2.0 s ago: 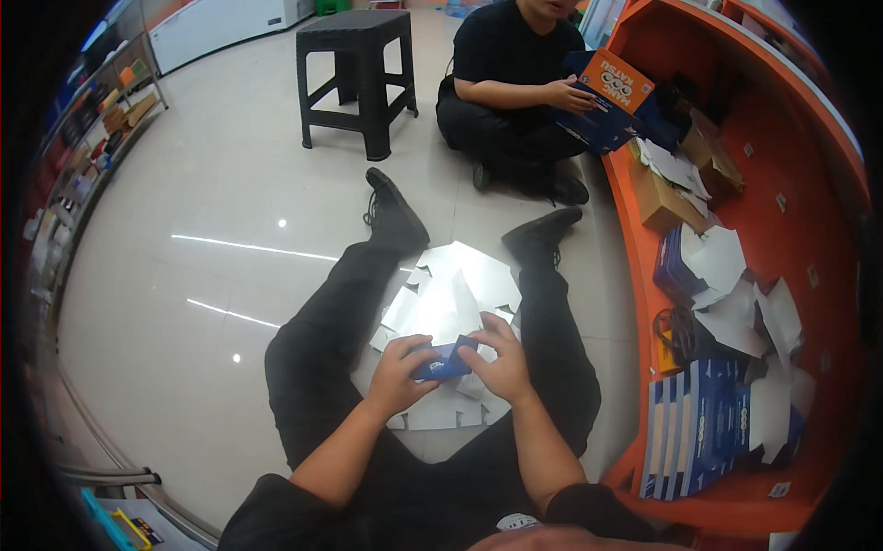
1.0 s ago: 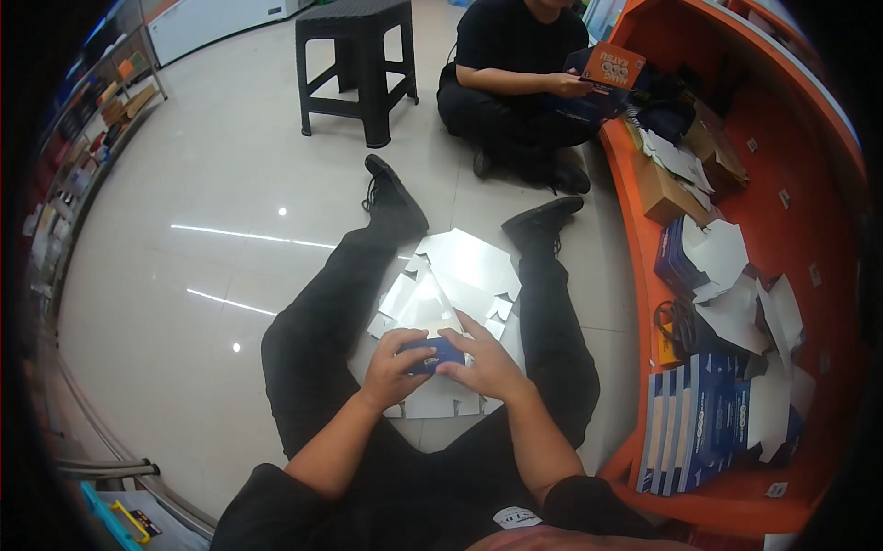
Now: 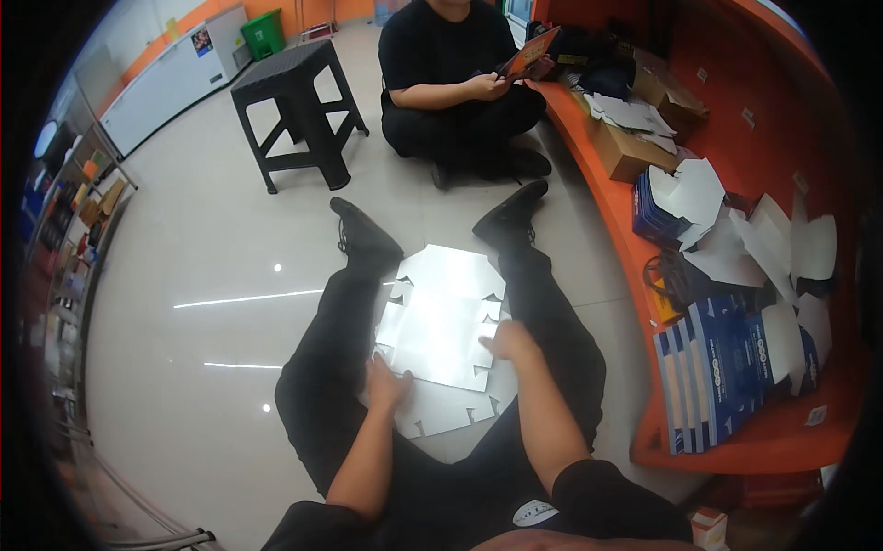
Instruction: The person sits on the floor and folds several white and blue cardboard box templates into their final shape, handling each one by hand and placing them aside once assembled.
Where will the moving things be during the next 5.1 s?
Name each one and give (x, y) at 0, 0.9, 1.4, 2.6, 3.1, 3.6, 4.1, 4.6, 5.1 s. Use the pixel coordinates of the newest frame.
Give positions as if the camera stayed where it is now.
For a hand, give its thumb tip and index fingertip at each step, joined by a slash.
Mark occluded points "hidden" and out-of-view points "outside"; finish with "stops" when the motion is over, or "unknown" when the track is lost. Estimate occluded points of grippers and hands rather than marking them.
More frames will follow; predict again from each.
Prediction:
blue and white cardboard box: (441, 317) (438, 315) (438, 317) (441, 304) (444, 314) (430, 319) (393, 336) (355, 350) (360, 350)
left hand: (408, 369)/(373, 348) (404, 366)/(395, 362) (397, 345)/(393, 347) (411, 364)/(405, 327) (409, 345)/(426, 339) (425, 359)/(417, 356) (427, 360)/(423, 343) (375, 355)/(367, 343) (392, 364)/(383, 337)
right hand: (480, 337)/(498, 331) (481, 344)/(500, 331) (478, 341)/(501, 326) (486, 302)/(476, 303) (480, 310)/(481, 318) (469, 320)/(470, 336) (453, 346)/(433, 351) (438, 407)/(420, 387) (445, 403)/(425, 375)

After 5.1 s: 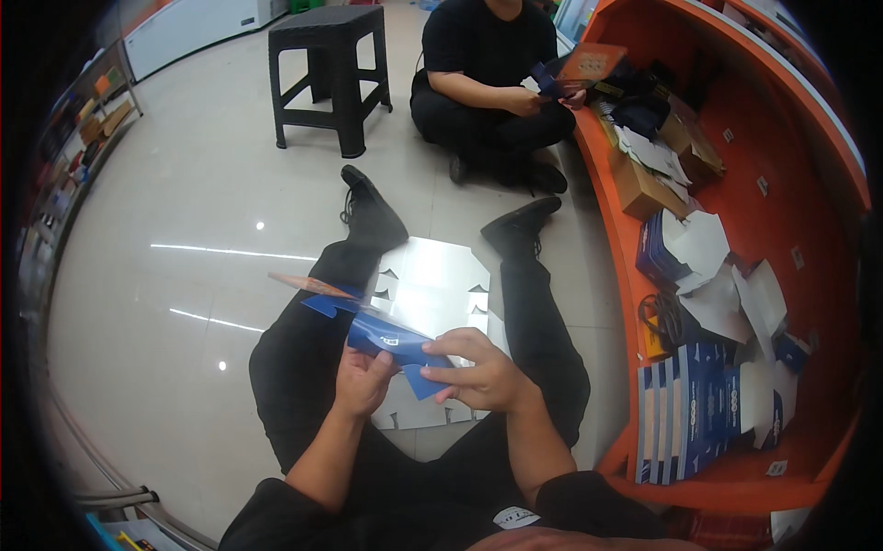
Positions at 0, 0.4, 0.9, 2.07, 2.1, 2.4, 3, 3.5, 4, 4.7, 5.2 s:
blue and white cardboard box: (384, 333) (389, 340) (391, 331) (410, 347) (411, 347) (418, 341) (438, 331) (435, 328) (442, 319) (454, 308) (451, 322)
left hand: (387, 351)/(381, 321) (400, 360)/(387, 331) (416, 373)/(411, 340) (424, 364)/(428, 361) (424, 365)/(428, 361) (430, 373)/(431, 369) (419, 361)/(416, 353) (423, 369)/(418, 363) (419, 362)/(402, 327) (423, 361)/(418, 345) (427, 362)/(405, 320)
right hand: (438, 400)/(425, 368) (435, 387)/(425, 357) (436, 365)/(433, 341) (437, 359)/(441, 351) (438, 361)/(442, 354) (438, 377)/(439, 370) (465, 353)/(465, 350) (432, 369)/(432, 367) (465, 320)/(475, 301) (517, 293)/(505, 274) (458, 323)/(466, 315)

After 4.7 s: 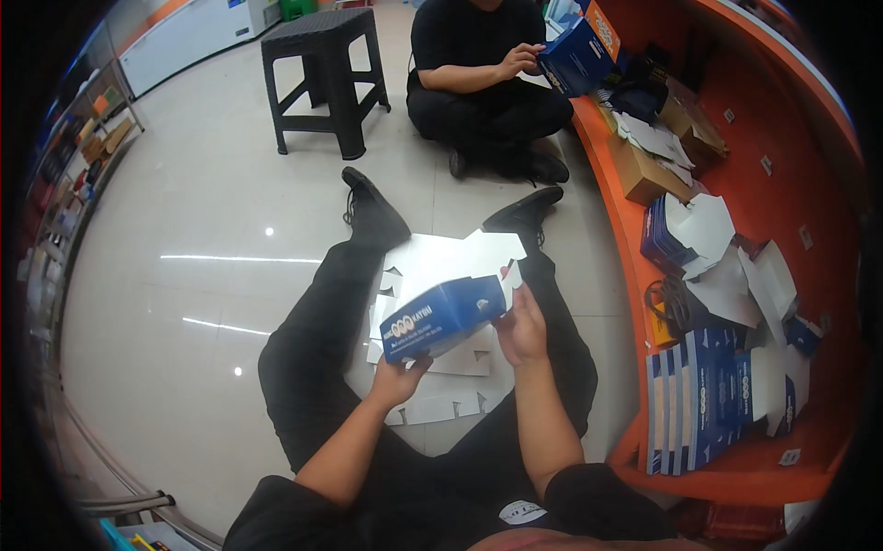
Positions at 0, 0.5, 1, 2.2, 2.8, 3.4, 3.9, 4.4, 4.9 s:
blue and white cardboard box: (444, 300) (438, 314) (435, 320) (437, 320) (801, 388) stops
blue and white cardboard box: (444, 355) (444, 355) (444, 355) (444, 355) (444, 355) (444, 355) (444, 355) (433, 302) (438, 302)
left hand: (428, 355)/(422, 340) (431, 357)/(407, 316) (431, 363)/(423, 339) (431, 356)/(415, 322) (405, 356)/(382, 327) (410, 359)/(387, 332) (403, 353)/(375, 328) (410, 355)/(380, 328) (419, 355)/(393, 325)
right hand: (518, 284)/(505, 266) (460, 316)/(468, 308) (441, 340)/(455, 318) (451, 362)/(451, 316) (593, 339)/(620, 295) (548, 521)/outside (527, 381)/(525, 367) (461, 347)/(481, 343) (481, 338)/(498, 330)

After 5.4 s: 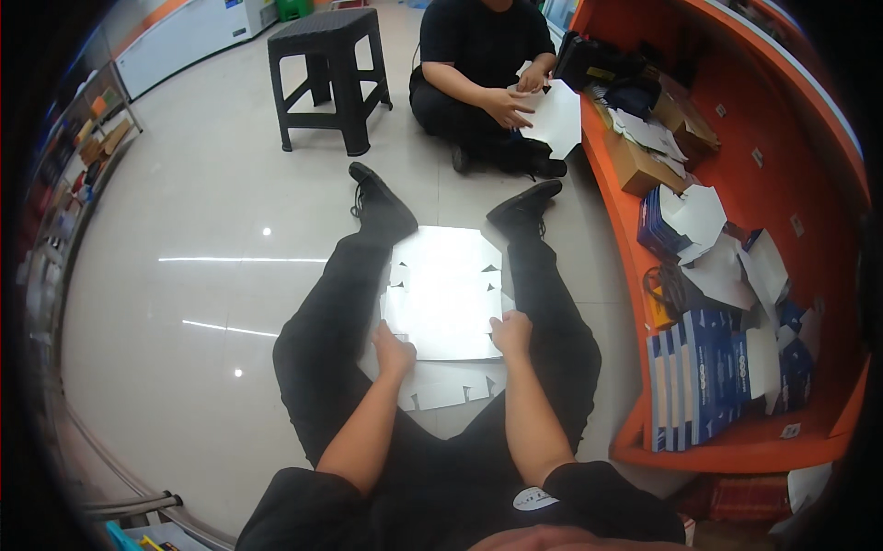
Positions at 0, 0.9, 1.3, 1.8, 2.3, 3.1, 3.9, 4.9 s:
blue and white cardboard box: (446, 293) (446, 300) (444, 299) (442, 277) (399, 296) (397, 310) (398, 321) (430, 332)
left hand: (404, 341)/(381, 320) (438, 354)/(422, 320) (436, 359)/(428, 333) (446, 331)/(423, 306) (399, 318)/(399, 300) (424, 342)/(424, 320) (435, 347)/(434, 325) (446, 350)/(452, 339)
right hand: (491, 318)/(501, 317) (472, 326)/(478, 315) (466, 333)/(470, 311) (491, 316)/(486, 297) (461, 367)/(443, 332) (444, 355)/(437, 333) (447, 349)/(436, 331) (468, 330)/(474, 319)

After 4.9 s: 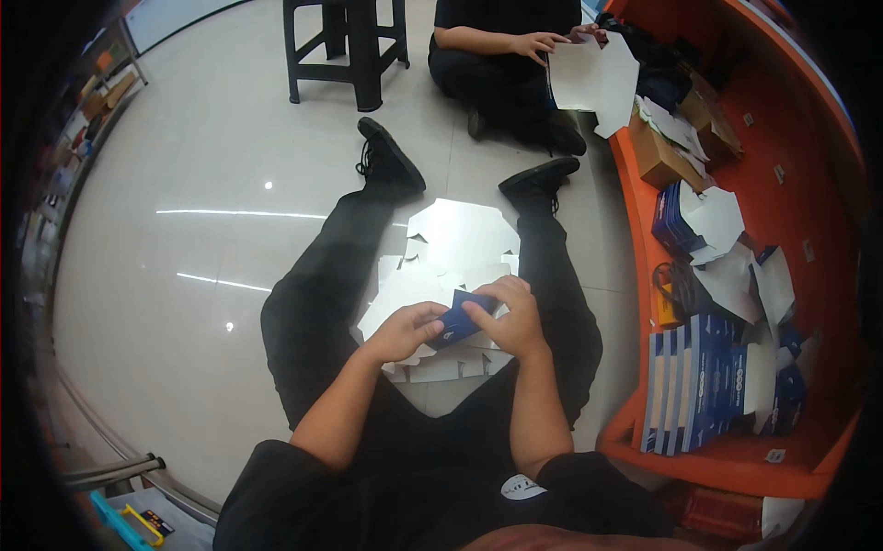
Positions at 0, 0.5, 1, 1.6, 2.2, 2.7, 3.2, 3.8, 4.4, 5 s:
blue and white cardboard box: (430, 306) (425, 299) (429, 296) (444, 288) (431, 281) (437, 276) (437, 272) (438, 286) (429, 282) (426, 275)
left hand: (443, 323)/(450, 313) (440, 322)/(448, 310) (436, 321)/(445, 304) (431, 331)/(430, 300) (425, 313)/(418, 302) (433, 317)/(429, 302) (425, 316)/(429, 301) (436, 319)/(447, 290) (422, 309)/(434, 283) (419, 300)/(417, 285)
right hand: (469, 305)/(477, 294) (456, 328)/(457, 318) (452, 331)/(453, 321) (494, 293)/(498, 283) (448, 319)/(448, 314) (450, 322)/(446, 314) (448, 313)/(448, 306) (461, 314)/(460, 308) stops

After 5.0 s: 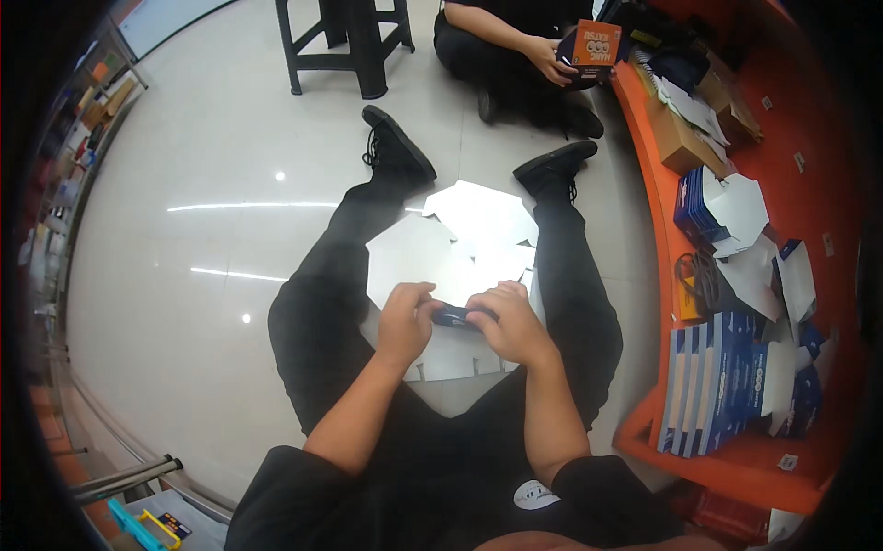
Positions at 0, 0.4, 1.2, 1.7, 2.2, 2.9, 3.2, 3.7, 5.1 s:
blue and white cardboard box: (439, 273) (450, 277) (456, 273) (461, 267) (467, 282) (470, 277) (467, 272) (460, 234) (467, 275)
left hand: (432, 299)/(429, 283) (456, 320)/(451, 299) (445, 307)/(448, 291) (455, 296)/(452, 277) (445, 299)/(444, 280) (465, 315)/(455, 290) (459, 320)/(457, 278) (416, 296)/(413, 277) (457, 320)/(436, 275)
right hand: (473, 315)/(472, 307) (475, 318)/(473, 310) (473, 313)/(470, 303) (487, 293)/(486, 278) (491, 298)/(490, 287) (485, 298)/(485, 286) (476, 296)/(474, 284) (551, 257)/(545, 239) (508, 281)/(519, 268)

